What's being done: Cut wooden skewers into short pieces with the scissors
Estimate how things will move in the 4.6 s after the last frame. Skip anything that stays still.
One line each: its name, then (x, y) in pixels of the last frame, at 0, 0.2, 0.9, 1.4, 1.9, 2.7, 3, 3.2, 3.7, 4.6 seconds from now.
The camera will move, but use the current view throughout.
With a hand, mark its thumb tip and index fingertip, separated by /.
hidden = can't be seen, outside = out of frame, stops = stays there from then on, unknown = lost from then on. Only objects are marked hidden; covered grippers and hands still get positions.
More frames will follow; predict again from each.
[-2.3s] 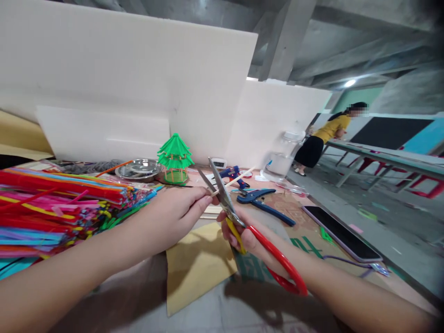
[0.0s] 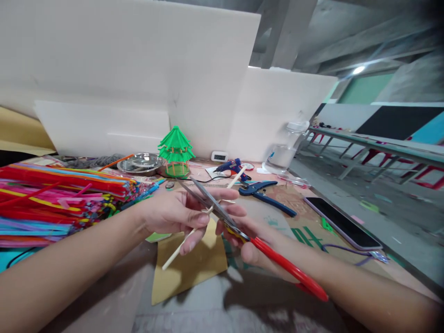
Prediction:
scissors with red and yellow handles: (239, 231) (238, 232) (237, 230) (237, 235) (270, 196) (238, 203) (235, 199) stops
wooden skewer: (204, 216) (203, 217) (205, 214) (180, 234) (176, 214) (221, 199) (245, 221) (253, 188) (236, 206) (228, 209)
left hand: (209, 221)/(236, 196) (208, 219)/(235, 196) (208, 220)/(234, 195) (210, 224)/(236, 200) (196, 204)/(223, 182) (223, 229)/(242, 231) (229, 233)/(255, 218) (217, 202)/(234, 190) (197, 174)/(204, 167) (229, 217)/(236, 210)
right hand: (230, 255)/(207, 224) (236, 256)/(209, 218) (230, 251)/(214, 232) (222, 263)/(212, 245) (250, 207)/(243, 198) (240, 204)/(233, 182) (234, 210)/(228, 211) (240, 195)/(235, 205) (234, 209)/(224, 206) (236, 211)/(225, 211)

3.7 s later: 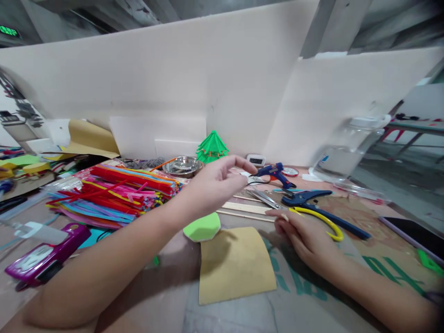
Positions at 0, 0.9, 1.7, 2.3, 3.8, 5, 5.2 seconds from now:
wooden skewer: (283, 218) (274, 221) (272, 218) (279, 227) (269, 219) hidden hidden
short wooden skewer piece: hidden (258, 228) (250, 214) hidden hidden (213, 190) (213, 190)
left hand: (246, 181)/(253, 174) (279, 231)/(287, 223) (278, 222)/(274, 221) (283, 227)/(287, 231) unknown
right hand: (281, 221)/(267, 216) (284, 224)/(269, 222) (279, 222)/(265, 221) (280, 229)/(279, 241) (280, 222)/(265, 217) (270, 223)/(263, 216) (270, 222)/(262, 215)

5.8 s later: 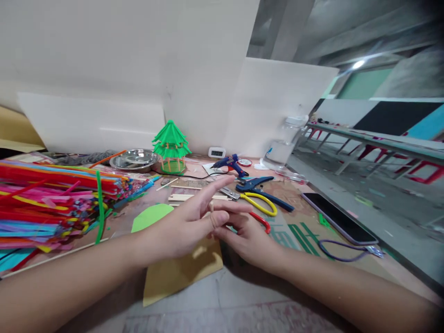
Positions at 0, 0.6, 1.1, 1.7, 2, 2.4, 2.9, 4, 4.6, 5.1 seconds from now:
scissors with red and yellow handles: (239, 197) (239, 197) (239, 197) (239, 197) (239, 197) (239, 197) (239, 197) (237, 199) (251, 191) (250, 198)
wooden skewer: (212, 215) (217, 209) (157, 157) (195, 170) (177, 172) (163, 158) (196, 182) (188, 156) (206, 178) hidden
left hand: (232, 209)/(237, 181) (223, 205)/(226, 214) (172, 146)/(174, 136) (198, 173)/(197, 178) (187, 157)/(189, 161) (172, 146)/(165, 145) (200, 187)/(197, 187) (189, 159)/(190, 164) (206, 182)/(208, 183) (205, 198)/(223, 191)
right hand: (210, 228)/(207, 236) (216, 219)/(211, 227) (253, 169)/(246, 165) (224, 215)/(216, 213) (222, 216)/(216, 216) (221, 216)/(215, 216) (220, 219)/(214, 218) (247, 206)/(237, 194) (237, 202)/(240, 189) (233, 214)/(241, 195)

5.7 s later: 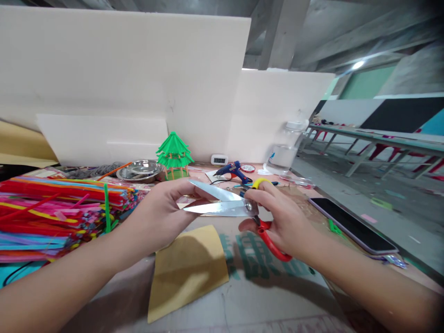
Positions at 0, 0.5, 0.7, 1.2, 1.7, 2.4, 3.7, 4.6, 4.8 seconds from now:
scissors with red and yellow handles: (253, 208) (253, 207) (257, 206) (255, 206) (254, 207) (255, 206) (259, 197) (253, 205) (252, 205)
left hand: (205, 205)/(219, 202) (211, 203)/(217, 203) (217, 201)/(220, 201) (206, 206)/(220, 201) (205, 207)/(223, 202) (203, 209)/(224, 201) (209, 197)/(219, 207) (199, 204)/(221, 205) (203, 202)/(222, 205)
right hand: (236, 225)/(243, 206) (238, 220)/(244, 207) (240, 218)/(242, 198) (238, 228)/(242, 198) (237, 226)/(244, 206) (239, 227)/(244, 198) (244, 224)/(247, 191) (237, 227)/(243, 201) (237, 225)/(244, 202)

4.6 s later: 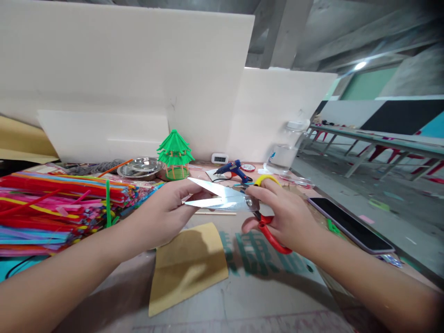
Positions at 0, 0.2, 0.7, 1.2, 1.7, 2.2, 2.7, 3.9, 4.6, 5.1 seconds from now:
scissors with red and yellow handles: (253, 203) (252, 203) (256, 195) (254, 202) (253, 203) (253, 204) (251, 204) (237, 230) stops
wooden skewer: hidden hidden (213, 193) hidden hidden hidden hidden hidden (181, 177) (198, 202)
short wooden skewer piece: hidden hidden hidden hidden hidden hidden hidden (171, 191) (198, 182) (217, 209)
left hand: (200, 202)/(222, 202) (204, 200)/(223, 203) (212, 191)/(218, 203) (211, 193)/(225, 192) (206, 196)/(203, 212) (204, 198)/(205, 214) (209, 195)/(208, 212) (169, 179)/(171, 181) (194, 186)/(186, 198) (220, 212)/(208, 225)
right hand: (238, 224)/(244, 199) (238, 223)/(245, 200) (240, 209)/(244, 190) (238, 220)/(241, 193) (238, 223)/(238, 192) (238, 224)/(242, 199) (236, 222)/(241, 201) (247, 236)/(231, 226) (238, 213)/(235, 211) (238, 208)/(227, 182)

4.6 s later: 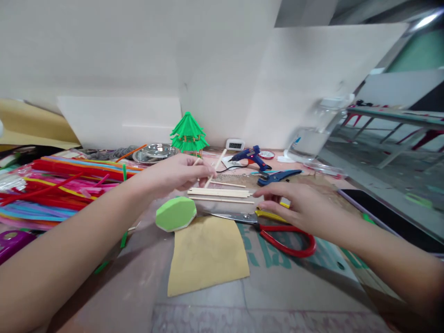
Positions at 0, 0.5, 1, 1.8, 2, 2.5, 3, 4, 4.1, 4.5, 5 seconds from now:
wooden skewer: (197, 162) (218, 189) (223, 195) (222, 190) (221, 189) (220, 184) (220, 194) (252, 239) (255, 236) (249, 242) (249, 251)
short wooden skewer piece: (216, 167) (238, 197) (272, 197) (345, 206) stops
left hand: (212, 172)/(203, 184) (243, 201)/(229, 214) (249, 208)/(238, 210) unknown
right hand: (261, 202)/(255, 200) (265, 197)/(253, 168) (285, 177)/(281, 185) (306, 176)/(309, 184) (277, 188)/(281, 195) (253, 204)/(253, 208) (254, 205)/(248, 196) (239, 246)/(239, 255) (240, 244)/(240, 254) (237, 248)/(241, 258) (237, 248)/(240, 259)

